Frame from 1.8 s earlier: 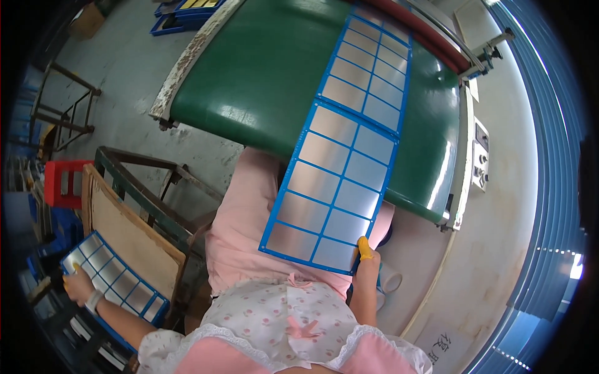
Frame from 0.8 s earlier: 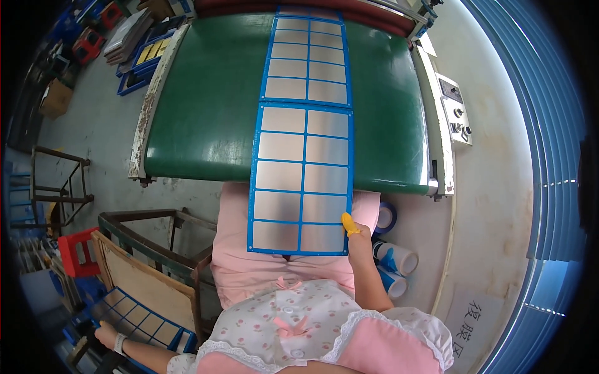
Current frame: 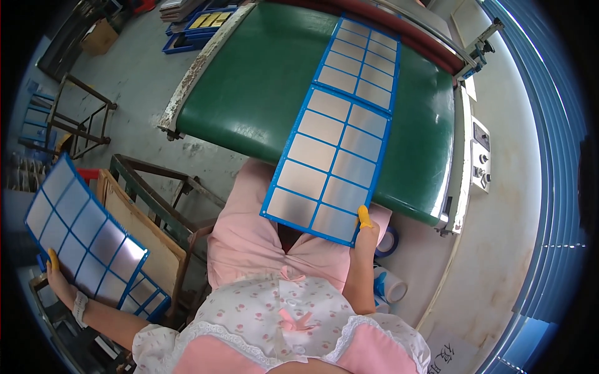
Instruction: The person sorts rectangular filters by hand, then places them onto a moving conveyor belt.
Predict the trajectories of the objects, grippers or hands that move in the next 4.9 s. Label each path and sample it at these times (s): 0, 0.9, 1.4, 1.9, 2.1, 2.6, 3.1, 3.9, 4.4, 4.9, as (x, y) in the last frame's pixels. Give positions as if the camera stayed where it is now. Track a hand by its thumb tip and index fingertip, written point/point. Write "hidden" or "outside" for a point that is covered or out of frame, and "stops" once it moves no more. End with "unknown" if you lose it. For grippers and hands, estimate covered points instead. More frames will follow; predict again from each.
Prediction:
blue-framed rectangular grid filter: (333, 162) (359, 118) stops
blue-framed rectangular grid filter: (82, 241) (158, 208) (168, 225) (172, 231) (174, 231) (179, 231) (288, 222) (333, 237) (332, 230) (334, 225)
left hand: (51, 259)/(53, 252) (123, 213)/(128, 206) (132, 234)/(137, 227) (136, 240)/(140, 232) (137, 239)/(141, 232) (141, 240)/(145, 233) (236, 212)/(240, 209) (295, 225)/(300, 224) (291, 222)/(300, 215) (291, 222)/(294, 235)
right hand: (362, 211)/(354, 216) (348, 234)/(337, 239) (363, 225)/(356, 226) (368, 217)/(360, 220) (369, 216)/(364, 218) (339, 210)/(345, 195) (371, 224)/(357, 211) (372, 237)/(369, 228) (372, 233)/(367, 222) (373, 223)/(369, 212)

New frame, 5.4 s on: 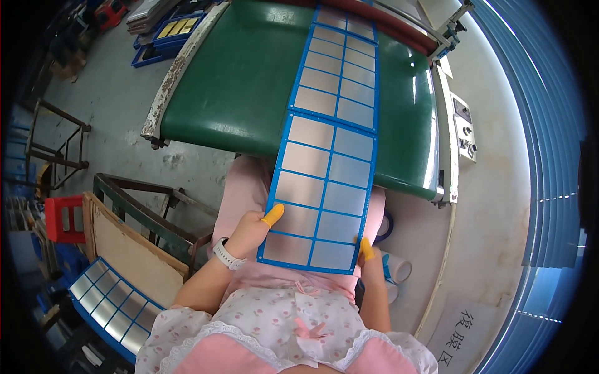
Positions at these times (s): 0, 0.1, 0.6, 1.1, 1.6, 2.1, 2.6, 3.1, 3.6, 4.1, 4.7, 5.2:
blue-framed rectangular grid filter: (324, 193) (325, 191) (326, 181) (326, 172) (327, 165) (329, 158) (329, 148) (329, 150) (330, 150) (330, 150) (331, 148) (326, 150)
blue-framed rectangular grid filter: (116, 309) (116, 309) (116, 309) (119, 304) (118, 306) (110, 298) (111, 300) (109, 299) (110, 296) (106, 299) (107, 295) (112, 303)
left hand: (276, 216)/(276, 228) (276, 213)/(276, 225) (102, 242)/(92, 244) (92, 288)/(89, 296) (88, 295)/(89, 305) (83, 294)/(85, 303) (84, 302)/(84, 307) (86, 295)/(81, 308) (82, 294)/(84, 303) (80, 294)/(83, 305) (76, 296)/(80, 308) (81, 283)/(80, 297)
right hand: (366, 239)/(360, 256) (360, 247)/(354, 262) (356, 241)/(349, 252) (357, 232)/(347, 242) (358, 225)/(348, 235) (357, 219)/(349, 229) (360, 216)/(350, 227) (360, 218)/(350, 228) (360, 216)/(348, 228) (366, 215)/(352, 225) (368, 215)/(354, 225) (373, 216)/(359, 227)

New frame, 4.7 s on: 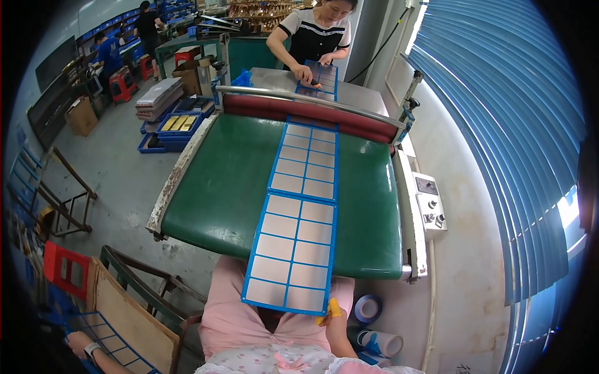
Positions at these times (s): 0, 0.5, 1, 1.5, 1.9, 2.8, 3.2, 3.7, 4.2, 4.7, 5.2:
blue-framed rectangular grid filter: (103, 344) (108, 351) (111, 350) (104, 349) (83, 260) (332, 311) (327, 316) (313, 316) (219, 295) (228, 298) (286, 303)
left hand: (72, 333)/(73, 343) (81, 325)/(77, 335) (74, 330)/(71, 335) (84, 346)/(79, 346) (68, 300)/(72, 295) (290, 322)/(291, 317) (287, 327)/(288, 323) (272, 325)/(272, 325) (177, 299)/(184, 296) (188, 310)/(193, 307) (247, 306)/(248, 310)
right hand: (336, 301)/(325, 310) (343, 302)/(331, 312) (347, 297)/(338, 293) (343, 301)/(329, 310) (355, 317)/(336, 327) (370, 331)/(362, 330) (369, 332)/(353, 333) (350, 330)/(342, 329) (260, 327)/(264, 316) (269, 330)/(269, 318) (345, 315)/(334, 313)

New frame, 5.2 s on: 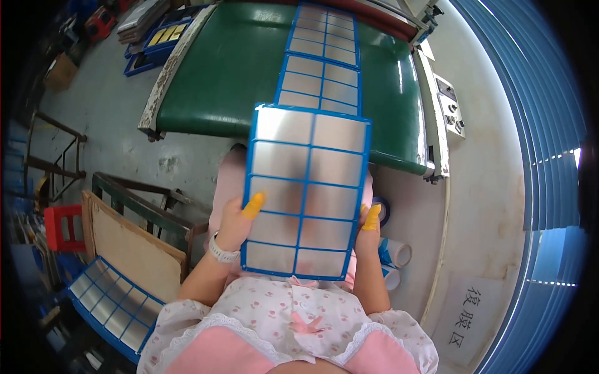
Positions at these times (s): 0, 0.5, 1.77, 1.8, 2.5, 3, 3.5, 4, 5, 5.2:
blue-framed rectangular grid filter: (320, 100) (322, 102) (316, 84) (316, 83) (326, 60) stops
blue-framed rectangular grid filter: (305, 192) (187, 189) (187, 193) (190, 192) (315, 194) (312, 186) (310, 179) (310, 171) (314, 164) (313, 161)
left hand: (262, 201)/(263, 207) (161, 213)/(167, 208) (163, 228)/(164, 223) (165, 227)/(166, 222) (280, 207)/(281, 211) (274, 201)/(277, 202) (274, 190)/(277, 191) (274, 181)/(278, 182) (100, 290)/(94, 304) (95, 296)/(89, 314)
right hand: (371, 203)/(357, 201) (307, 183)/(296, 180) (322, 142)/(326, 131) (322, 141)/(326, 128) (357, 197)/(353, 194) (351, 187)/(348, 187) (351, 183)/(348, 178) (353, 178)/(348, 173) (353, 219)/(345, 231) (352, 216)/(346, 230)

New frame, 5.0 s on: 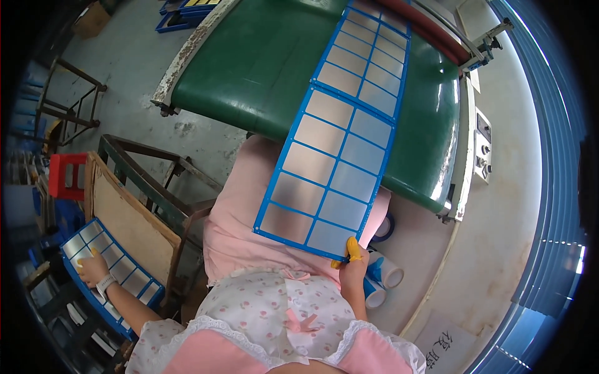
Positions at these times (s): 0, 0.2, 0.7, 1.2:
blue-framed rectangular grid filter: (331, 173) (331, 169) (327, 162) (332, 151)
blue-framed rectangular grid filter: (109, 269) (109, 269) (109, 268) (99, 262)
left hand: (92, 250)/(84, 262) (87, 255)/(78, 271) (79, 259)/(75, 273) (70, 254)/(70, 264)
right hand: (355, 239)/(344, 249) (355, 237)/(345, 248) (347, 238)/(341, 243) (354, 222)/(343, 232)

